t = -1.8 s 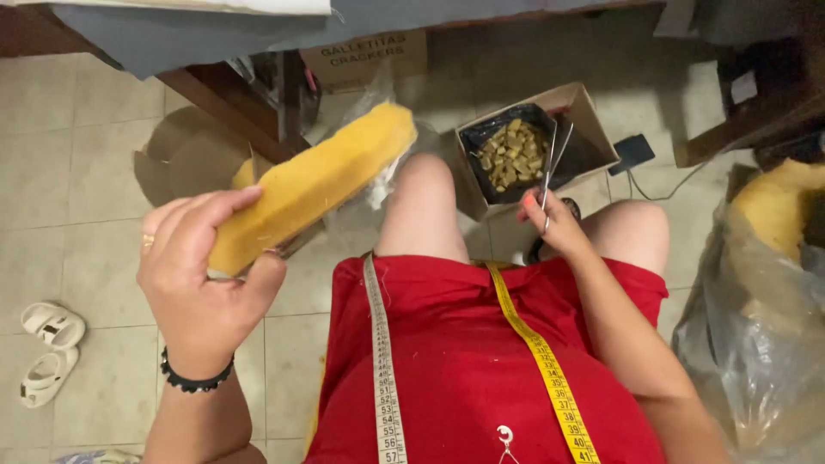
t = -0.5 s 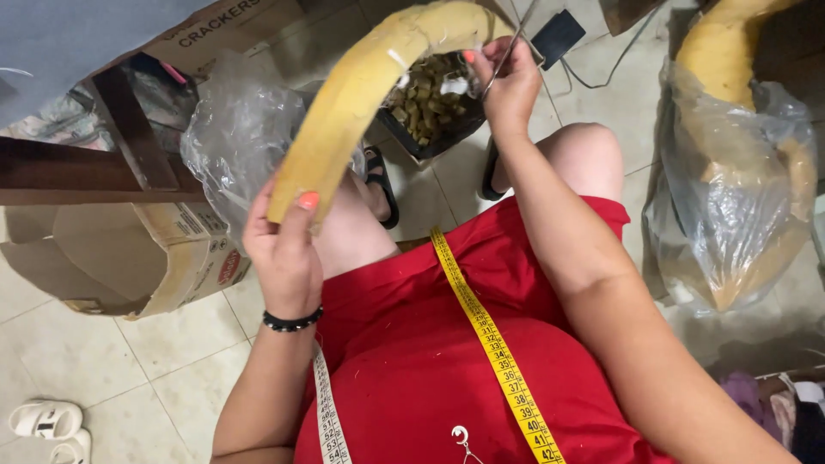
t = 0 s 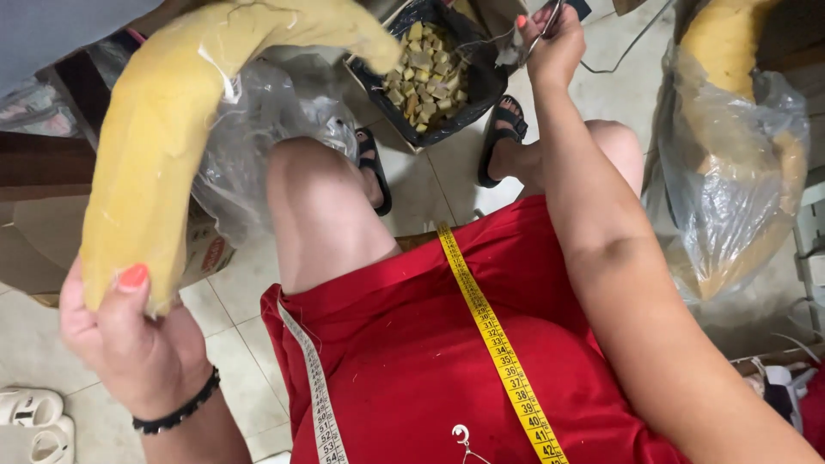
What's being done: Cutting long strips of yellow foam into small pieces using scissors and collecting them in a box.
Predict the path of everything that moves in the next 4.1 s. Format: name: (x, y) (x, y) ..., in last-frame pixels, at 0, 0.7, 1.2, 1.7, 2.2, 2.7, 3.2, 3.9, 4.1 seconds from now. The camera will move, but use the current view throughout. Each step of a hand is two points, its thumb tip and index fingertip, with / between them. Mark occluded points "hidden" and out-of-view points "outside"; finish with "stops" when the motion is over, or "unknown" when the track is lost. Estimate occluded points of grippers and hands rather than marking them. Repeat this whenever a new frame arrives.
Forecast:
long yellow foam strip: (181, 77) (299, 59) (274, 70) (303, 66) (305, 84) (324, 83) (449, 35) (400, 35) (368, 38)
metal scissors: (547, 23) (536, 34) (477, 9) (551, 24) (571, 52) (508, 71) (497, 53) (486, 78) (459, 139)
white fabric scrap: (509, 54) (499, 70) (459, 80) stops
left hand: (138, 271)/(107, 224) (268, 184)/(257, 157) (261, 221)/(253, 194) (279, 203)/(276, 195) (253, 247)/(254, 218) (353, 234)/(338, 174) (470, 147)/(435, 86) (429, 117)/(407, 69) (403, 93)/(379, 57)
right hand: (523, 16)/(539, 21) (503, 28)/(520, 28) (449, 15)/(460, 14) (513, 20)/(512, 36) (529, 88)/(541, 95) (485, 112)/(472, 116) (452, 113)/(466, 76) (455, 132)/(462, 101) (441, 180)/(450, 145)

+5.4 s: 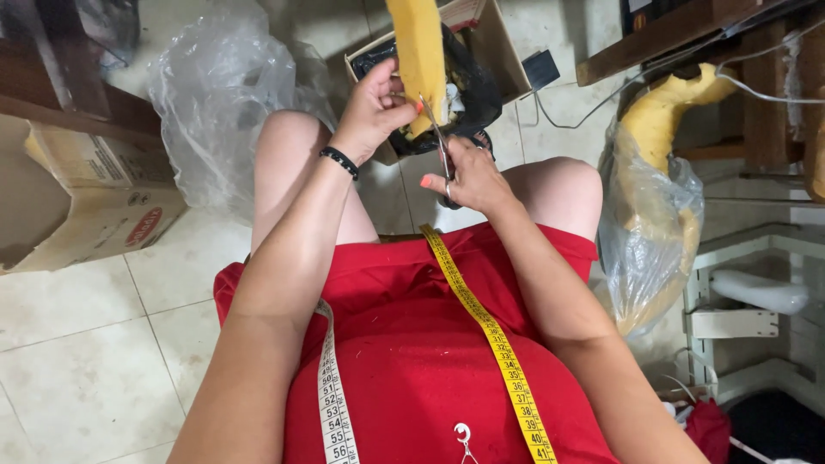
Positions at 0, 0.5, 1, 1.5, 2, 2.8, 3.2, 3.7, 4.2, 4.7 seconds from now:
long yellow foam strip: (418, 45) (408, 45) (413, 46) (423, 44) (407, 39) (407, 39) (418, 44) (420, 46) (402, 42) (400, 41)
left hand: (424, 106)/(417, 64) (416, 95)/(407, 59) (417, 105)/(408, 61) (429, 123)/(423, 71) (424, 123)/(412, 63) (421, 107)/(416, 69) (431, 128)/(424, 89) (419, 105)/(422, 77) (414, 101)/(407, 69) (418, 112)/(406, 67)
right hand: (421, 181)/(448, 164) (422, 166)/(447, 168) (418, 175)/(453, 168) (422, 175)/(450, 170) (423, 187)/(450, 175) (422, 182)/(450, 172) (417, 180)/(448, 168) (419, 176)/(450, 173) (413, 192)/(446, 177) (417, 190)/(425, 160)

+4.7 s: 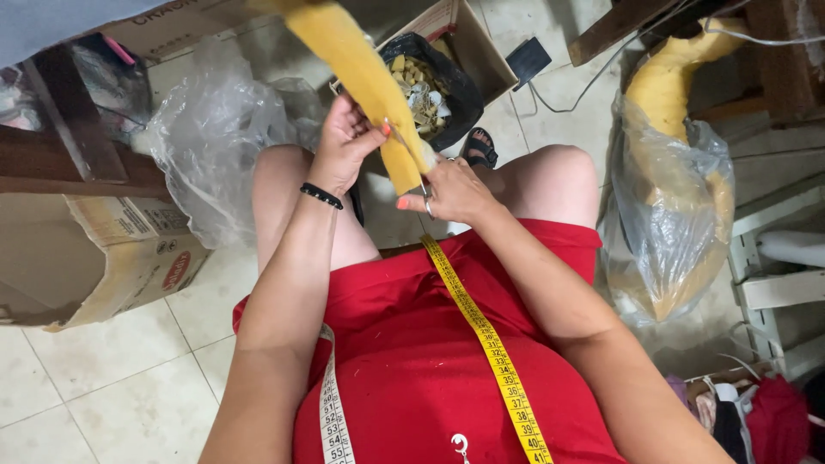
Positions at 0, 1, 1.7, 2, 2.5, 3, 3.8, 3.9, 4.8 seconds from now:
long yellow foam strip: (358, 67) (334, 64) (364, 72) (354, 70) (359, 73) (361, 73) (352, 79) (346, 78) (353, 76)
metal scissors: (412, 164) (408, 163) (416, 167) (411, 153) (413, 151) (411, 153) (407, 151) stops
left hand: (388, 130)/(370, 90) (363, 106)/(345, 80) (399, 136)/(374, 85) (385, 129)/(367, 89) (388, 127)/(371, 89) (399, 144)/(385, 106) (380, 121)/(364, 95) (375, 121)/(361, 98) (388, 138)/(368, 104)
right hand: (399, 204)/(408, 172) (400, 207)/(419, 189) (401, 203)/(412, 155) (395, 194)/(415, 169) (401, 197)/(430, 183) (423, 191)/(428, 179) (417, 199)/(429, 194) (423, 201)/(433, 196) (414, 210)/(429, 189)

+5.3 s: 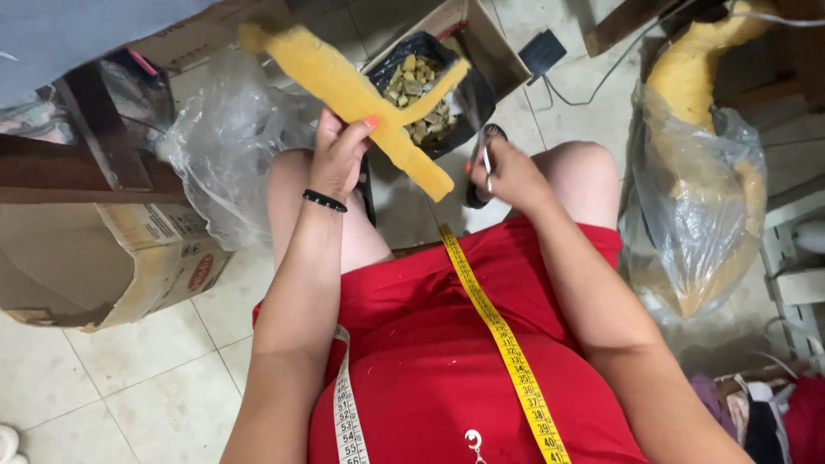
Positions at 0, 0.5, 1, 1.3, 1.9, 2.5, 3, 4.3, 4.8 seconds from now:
long yellow foam strip: (338, 88) (387, 88) (397, 91) (387, 91) (333, 99) (323, 96) (330, 96) (321, 83) (339, 85)
metal scissors: (481, 139) (446, 118) (431, 123) (428, 130) (522, 77) (478, 68) (427, 113) (442, 118) (431, 120)
short yellow foam piece: hidden hidden (434, 200) (429, 197) (474, 121) (409, 102) (403, 99) (384, 94) (390, 104)
left hand: (375, 118)/(358, 96) (407, 126)/(395, 98) (412, 114)/(397, 107) (398, 115)/(393, 109) (374, 106)/(358, 111) (374, 112)/(365, 108) (380, 112)/(349, 105) (356, 100)/(331, 87) (366, 102)/(336, 84)
right hand: (465, 172)/(479, 162) (413, 167)/(426, 143) (417, 160)/(432, 169) (416, 163)/(433, 172) (472, 94)/(469, 96) (423, 102)/(431, 88) (413, 130)/(406, 156) (431, 141)/(448, 174) (422, 145)/(446, 174)

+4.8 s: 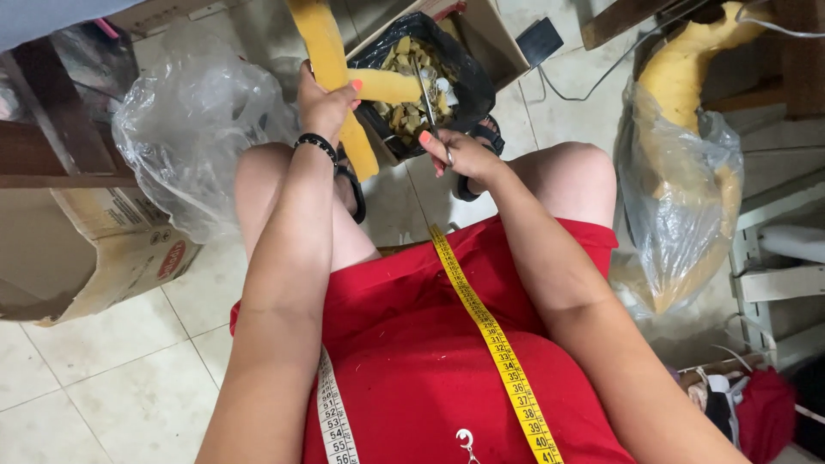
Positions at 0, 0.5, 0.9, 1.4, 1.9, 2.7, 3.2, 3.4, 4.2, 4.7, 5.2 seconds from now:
long yellow foam strip: (327, 62) (322, 62) (336, 60) (343, 69) (348, 70) (348, 66) (348, 64) (343, 65) (350, 70) (361, 66) (354, 70)
metal scissors: (428, 108) (429, 119) (430, 125) (430, 114) (430, 121) (430, 127) (433, 134) (439, 124) (431, 123) stops
short yellow foam piece: (383, 86) (379, 86) (388, 95) (396, 95) (397, 97) (394, 100) (393, 104) (390, 98) (399, 98) (400, 105) (393, 103)
left hand: (357, 82)/(324, 60) (353, 84)/(327, 71) (368, 92)/(339, 71) (380, 102)/(359, 89) (383, 103)/(356, 95) (367, 104)/(350, 85) (369, 108)/(351, 90) (367, 107)/(324, 87) (384, 105)/(360, 92) (383, 107)/(368, 88) (375, 109)/(359, 90)
right hand: (417, 135)/(441, 166) (420, 141)/(441, 178) (415, 147)/(443, 166) (423, 131)/(426, 168) (414, 137)/(431, 164) (424, 153)/(447, 175) (419, 155)/(440, 173) (431, 140)/(444, 178) (415, 141)/(433, 168) (416, 152)/(441, 182) (417, 145)/(437, 177)

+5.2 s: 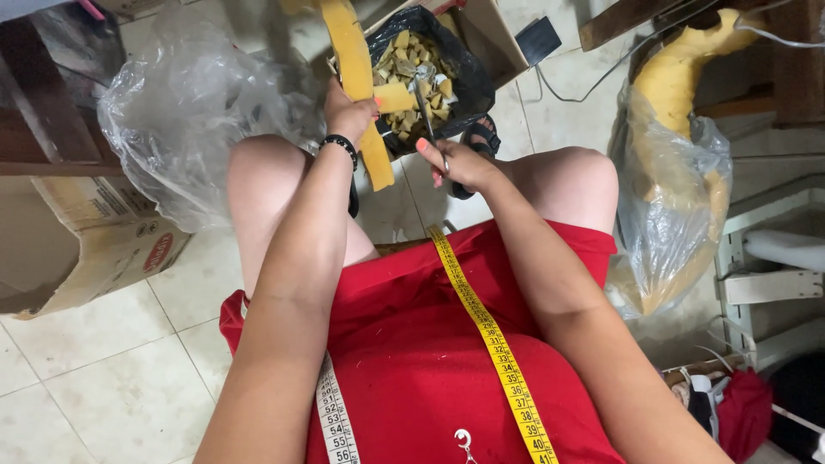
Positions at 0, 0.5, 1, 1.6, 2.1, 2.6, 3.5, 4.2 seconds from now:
long yellow foam strip: (353, 62) (374, 64) (358, 70) (358, 64) (370, 65) (397, 63) (362, 62) (351, 53)
metal scissors: (427, 122) (422, 134) (415, 129) (428, 118) (426, 138) (432, 143) (436, 141) (447, 114)
short yellow foam piece: (392, 98) (399, 108) (393, 100) (397, 98) (402, 105) (404, 117) hidden hidden
left hand: (374, 103)/(358, 83) (384, 113)/(372, 90) (390, 104)/(369, 90) (386, 101)/(368, 84) (398, 105)/(380, 90) (402, 111)/(392, 80) (401, 91)/(353, 75) (347, 42)/(339, 25)
right hand: (415, 141)/(435, 174) (408, 158)/(431, 176) (408, 150)/(405, 166) (421, 142)/(437, 177) (410, 157)/(435, 174) (425, 174)/(455, 182) (418, 146)/(443, 174) (433, 125)/(448, 165)

